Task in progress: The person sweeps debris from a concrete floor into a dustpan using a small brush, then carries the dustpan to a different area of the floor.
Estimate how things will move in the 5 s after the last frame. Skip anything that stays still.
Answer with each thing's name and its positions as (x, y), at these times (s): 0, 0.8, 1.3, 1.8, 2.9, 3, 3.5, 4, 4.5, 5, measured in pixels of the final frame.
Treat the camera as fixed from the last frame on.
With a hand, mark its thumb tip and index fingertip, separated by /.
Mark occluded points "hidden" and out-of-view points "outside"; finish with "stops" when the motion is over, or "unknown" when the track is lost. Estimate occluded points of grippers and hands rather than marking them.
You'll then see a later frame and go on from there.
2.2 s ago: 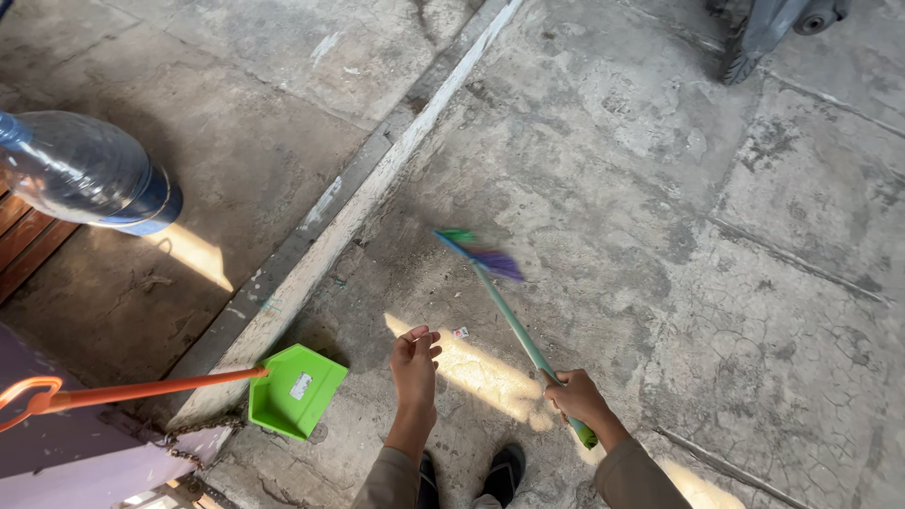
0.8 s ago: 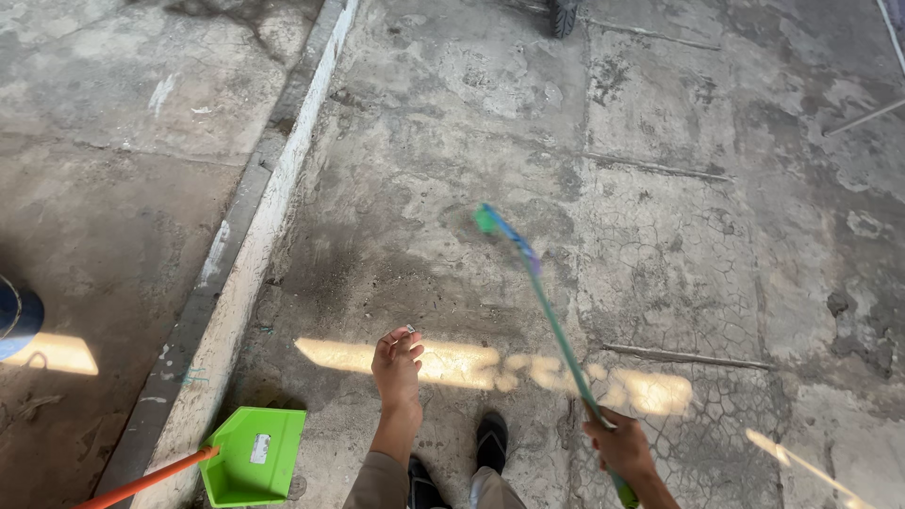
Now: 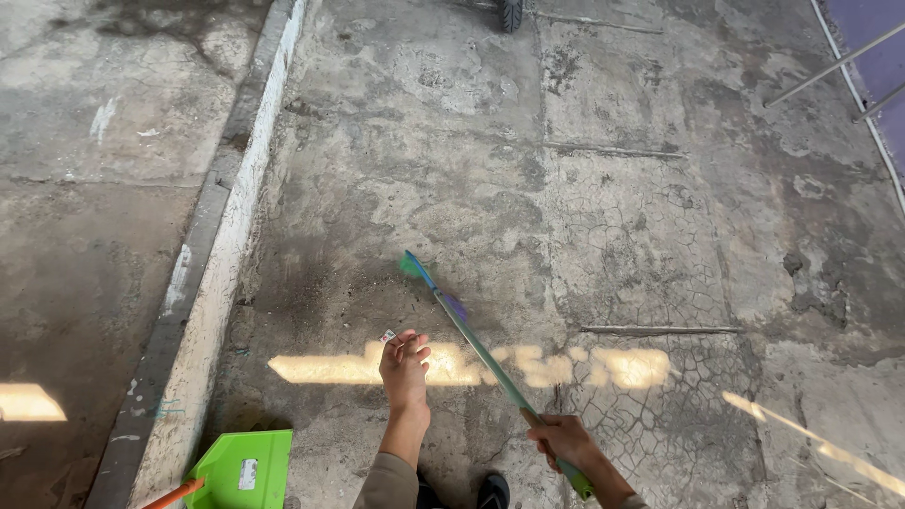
broom with green handle and multicolored bristles: (477, 346) (537, 364) (482, 317) (539, 312) (466, 389) (484, 437) (516, 465) (551, 468) (538, 416) (555, 400)
left hand: (412, 337)/(416, 334) (408, 321)/(410, 315) (401, 334)/(402, 329) (412, 355)/(408, 351) outside outside outside outside outside outside
right hand: (530, 434)/(530, 437) (546, 428)/(548, 434) (552, 390)/(550, 394) (566, 382)/(576, 388) (569, 339)/(580, 339) (578, 357)/(583, 358) (560, 397)/(570, 393) (625, 391)/(621, 395) (570, 354)/(578, 346) (600, 325)/(606, 314)

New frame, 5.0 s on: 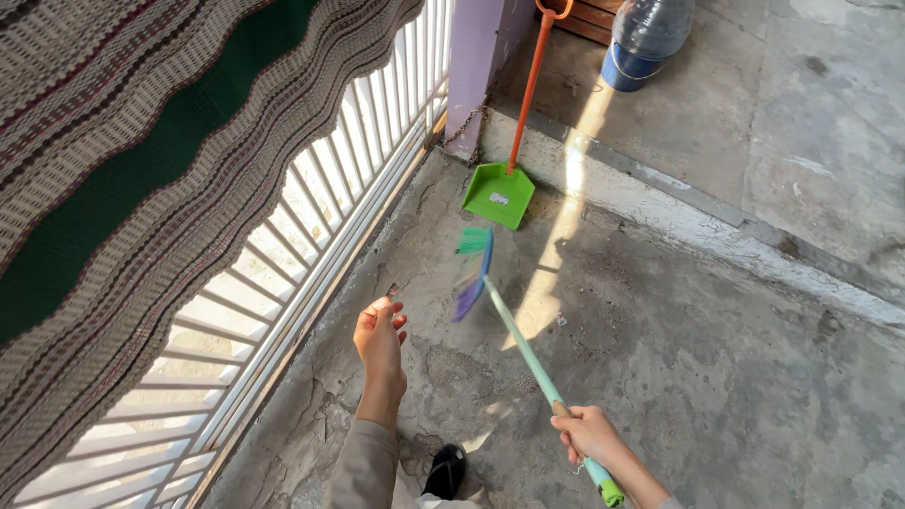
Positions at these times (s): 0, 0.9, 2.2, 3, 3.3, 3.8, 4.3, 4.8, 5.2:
broom with green handle and multicolored bristles: (515, 331) (406, 438) (439, 389) (400, 374) (497, 346) (488, 296) (464, 276) (510, 278) (434, 250)
left hand: (389, 305)/(390, 304) (240, 448)/(243, 437) (220, 443)/(224, 433) (333, 307)/(337, 306) (363, 269)/(367, 271) (401, 205)/(405, 204) (423, 163)/(427, 162) (425, 166)/(427, 166) (455, 171)/(457, 172)
right hand: (556, 419)/(564, 433) (472, 455)/(481, 463) (501, 428)/(512, 439) (450, 409)/(453, 412) (534, 394)/(535, 406) (508, 374)/(509, 382) (478, 327)/(481, 332) (485, 339)/(489, 349) (434, 288)/(438, 289)

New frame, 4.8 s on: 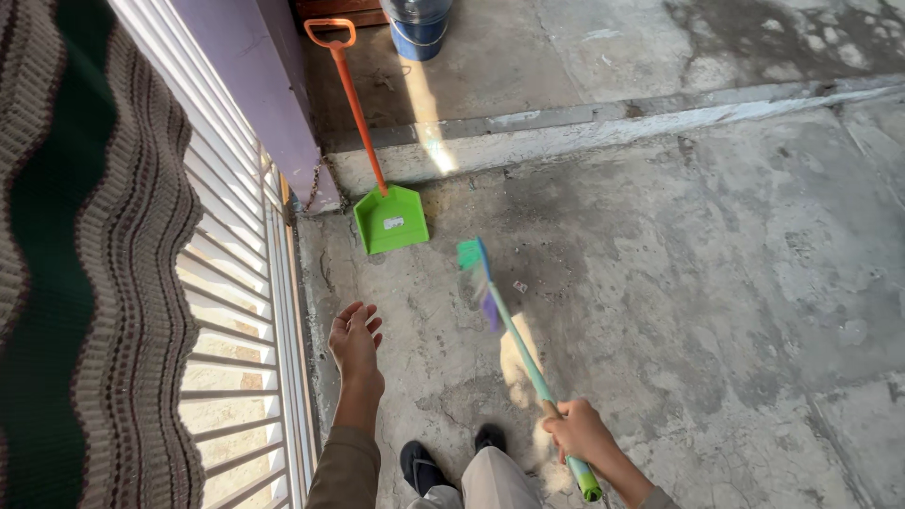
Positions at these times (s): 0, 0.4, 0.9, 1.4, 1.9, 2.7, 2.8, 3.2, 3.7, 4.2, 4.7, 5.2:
broom with green handle and multicolored bristles: (515, 336) (426, 370) (556, 338) (518, 334) (572, 311) (485, 180) (469, 172) (488, 195) (479, 161) (512, 208) (500, 229) (469, 203)
left hand: (362, 309)/(361, 305) (396, 288)/(396, 285) (433, 260)/(434, 259) (500, 243)/(500, 242) (451, 180)/(451, 181) (396, 96)/(395, 96) (384, 97)/(383, 97) (395, 105)/(396, 106) (431, 114)/(433, 116) (436, 123)/(437, 124) (445, 133)/(445, 135) (438, 150)/(439, 152)
right hand: (547, 420)/(553, 422) (463, 412)/(461, 403) (573, 410)/(570, 407) (561, 413)/(562, 404) (590, 390)/(586, 390) (491, 233)/(492, 244) (480, 223)/(480, 234) (482, 249)/(478, 258) (471, 208)/(469, 219) (470, 264)/(474, 269) (475, 277)/(482, 285) (445, 272)/(457, 281)

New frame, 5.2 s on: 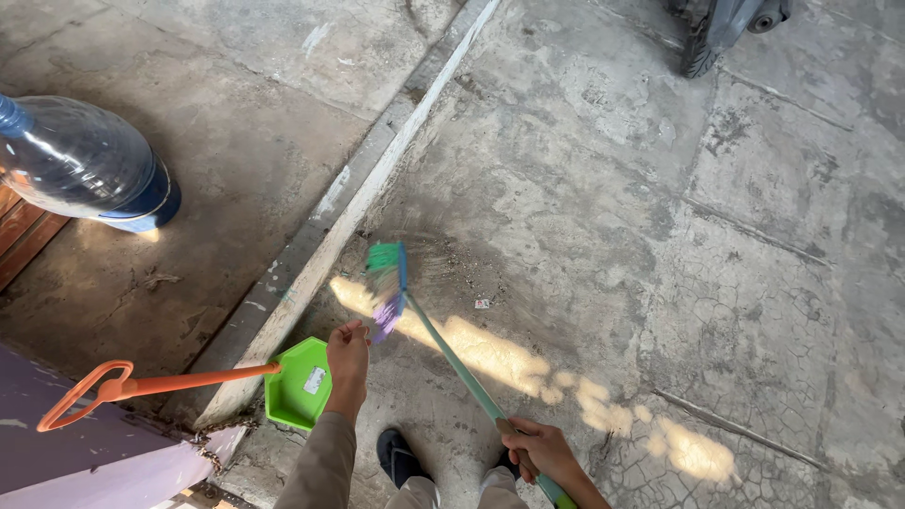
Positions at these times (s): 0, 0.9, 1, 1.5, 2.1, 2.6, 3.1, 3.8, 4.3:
broom with green handle and multicolored bristles: (443, 344) (482, 332) (473, 328) (472, 320) (473, 357) (435, 374) (456, 361) (507, 301) (456, 315)
green dustpan with long orange handle: (300, 380) (311, 384) (317, 379) (322, 395) (368, 476) (388, 492) (370, 472) (371, 469) (365, 453)
left hand: (362, 327)/(362, 325) (179, 372)/(116, 384) (193, 362)/(141, 369) (249, 383)/(239, 389) (267, 504)/outside outside outside (310, 508)/outside (320, 476)/(303, 495)
right hand: (510, 439)/(512, 424) (574, 405)/(569, 391) (571, 402)/(565, 388) (600, 350)/(593, 341) (584, 360)/(569, 352) (501, 370)/(505, 373) (560, 359)/(550, 357) (599, 338)/(589, 335) (521, 319)/(515, 320)

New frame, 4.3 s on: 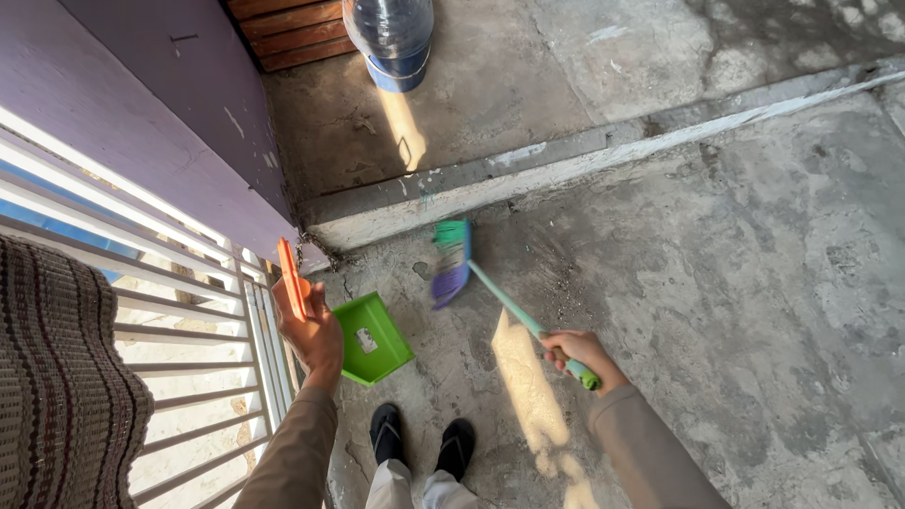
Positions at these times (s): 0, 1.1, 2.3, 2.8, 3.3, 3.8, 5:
broom with green handle and multicolored bristles: (499, 294) (598, 316) (541, 341) (605, 341) (559, 241) (608, 242) (605, 235)
green dustpan with long orange handle: (366, 339) (401, 321) (411, 321) (456, 295) (472, 241) (475, 196) (532, 179)
left hand: (317, 281)/(300, 280) (361, 278)/(344, 267) (357, 270)/(345, 250) (424, 234)/(405, 216) (457, 188)/(446, 177) (470, 161)/(466, 149) (531, 163)/(534, 151)
right hand: (544, 343)/(540, 342) (627, 392)/(625, 388) (594, 450)/(597, 428) (617, 417)/(615, 412) (570, 302)/(563, 311) (611, 313)/(598, 320) (598, 290)/(589, 295)

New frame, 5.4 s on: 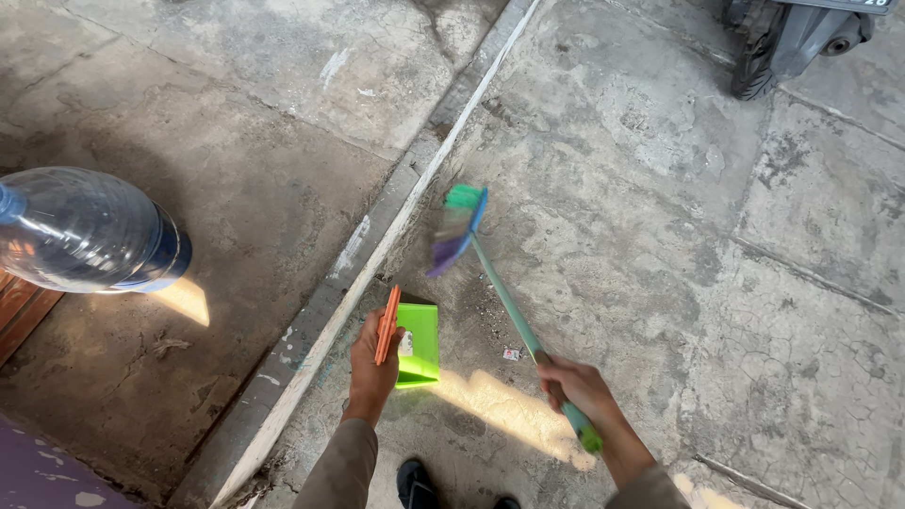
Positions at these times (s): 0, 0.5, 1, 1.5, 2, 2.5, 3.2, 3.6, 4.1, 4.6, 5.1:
broom with green handle and multicolored bristles: (501, 291) (525, 333) (458, 309) (527, 349) (523, 363) (512, 300) (577, 354) (556, 333) (605, 361) (578, 409) (624, 360)
green dustpan with long orange handle: (414, 344) (395, 354) (397, 361) (406, 360) (408, 370) (419, 368) (437, 368) (408, 385) (451, 399) (452, 401) (434, 391)
left hand: (404, 330)/(396, 312) (379, 334)/(368, 320) (385, 334)/(376, 317) (398, 333)/(390, 314) (400, 343)/(393, 322) (413, 350)/(409, 328) (431, 354)/(430, 328) (450, 367)/(450, 342) (455, 377)/(449, 357) (449, 377)/(441, 358) (427, 374)/(424, 351)
right hand: (540, 370)/(535, 365) (560, 410)/(562, 427) (493, 382)/(494, 389) (546, 444)/(549, 434) (570, 438)/(562, 443) (560, 375)/(550, 376) (640, 445)/(628, 454) (595, 398)/(591, 408) (667, 453)/(664, 468) (626, 485)/outside (646, 485)/(657, 462)

